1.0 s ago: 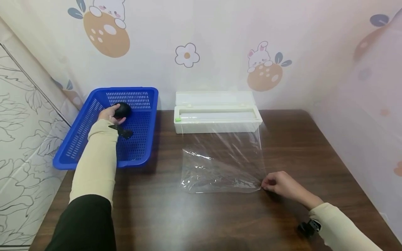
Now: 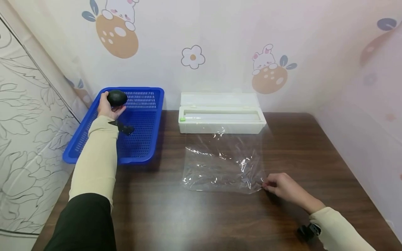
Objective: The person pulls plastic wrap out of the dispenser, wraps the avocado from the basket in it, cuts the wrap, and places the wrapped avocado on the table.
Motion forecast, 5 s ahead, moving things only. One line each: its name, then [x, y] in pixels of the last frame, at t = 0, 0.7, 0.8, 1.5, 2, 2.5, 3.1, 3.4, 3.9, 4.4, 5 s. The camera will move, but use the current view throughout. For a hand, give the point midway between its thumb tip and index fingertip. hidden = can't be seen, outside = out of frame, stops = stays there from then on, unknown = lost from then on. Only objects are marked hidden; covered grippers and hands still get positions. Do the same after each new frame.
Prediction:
dark green avocado: [117, 98] [117, 102] [116, 102] [116, 99] [117, 91] [120, 84] [131, 78] [140, 76] [151, 78] [163, 81] [177, 89]
left hand: [114, 95] [115, 96] [115, 96] [114, 93] [115, 86] [118, 77] [130, 68] [140, 65] [152, 66] [165, 70] [182, 78]
right hand: [271, 189] [270, 183] stops

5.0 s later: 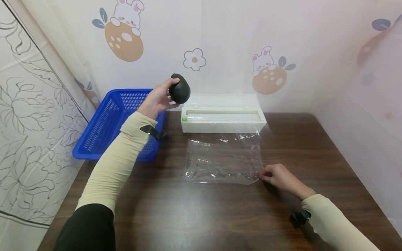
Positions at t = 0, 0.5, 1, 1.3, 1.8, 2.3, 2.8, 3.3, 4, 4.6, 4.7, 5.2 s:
dark green avocado: [179, 89] [190, 99] [197, 108] [201, 113] [207, 119] [214, 125] [217, 131] [220, 137] [224, 140] stops
left hand: [183, 79] [198, 92] [208, 101] [211, 106] [218, 115] [225, 124] [229, 132] [230, 139] [234, 143] stops

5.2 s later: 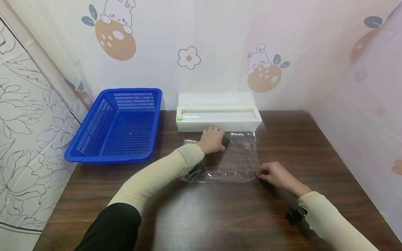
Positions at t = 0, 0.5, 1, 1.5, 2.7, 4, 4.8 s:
left hand: [231, 141] [233, 136] [227, 136] [217, 140] [199, 167] [190, 179] [190, 173]

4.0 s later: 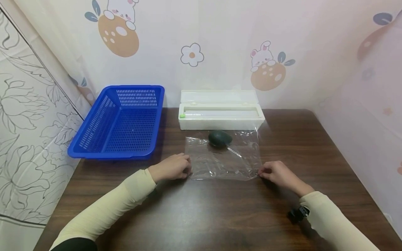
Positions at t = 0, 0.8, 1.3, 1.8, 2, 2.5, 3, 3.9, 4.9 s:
clear plastic wrap sheet: [222, 153] [223, 151] [223, 146] [223, 141] [224, 139] [224, 137] [223, 135] stops
left hand: [192, 177] [192, 171] [192, 162] [193, 150] [193, 144] [194, 132] [193, 125] [195, 117] [194, 120]
right hand: [267, 176] [269, 173] [271, 164] [275, 152] [276, 148] [277, 139] [276, 129] [271, 120] [268, 120]

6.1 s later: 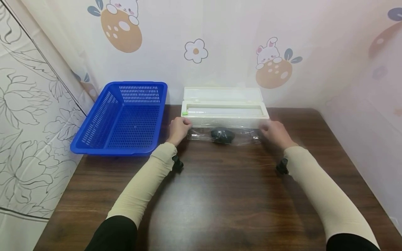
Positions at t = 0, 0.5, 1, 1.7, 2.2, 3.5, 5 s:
left hand: [197, 125] [196, 128] [198, 126] [197, 116] [209, 118] [229, 132] [226, 131]
right hand: [268, 129] [265, 133] [267, 132] [269, 129] [262, 128] [230, 133] [227, 132]

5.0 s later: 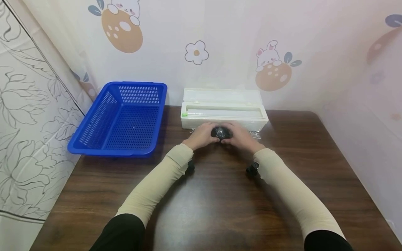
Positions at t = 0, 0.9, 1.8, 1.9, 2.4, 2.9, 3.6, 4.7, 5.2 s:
left hand: [226, 132] [226, 132] [225, 131] [224, 131] [223, 128] [222, 127] [213, 119] [196, 113] [194, 114]
right hand: [227, 133] [228, 133] [230, 131] [231, 130] [231, 128] [231, 126] [230, 122] [226, 118] [223, 118]

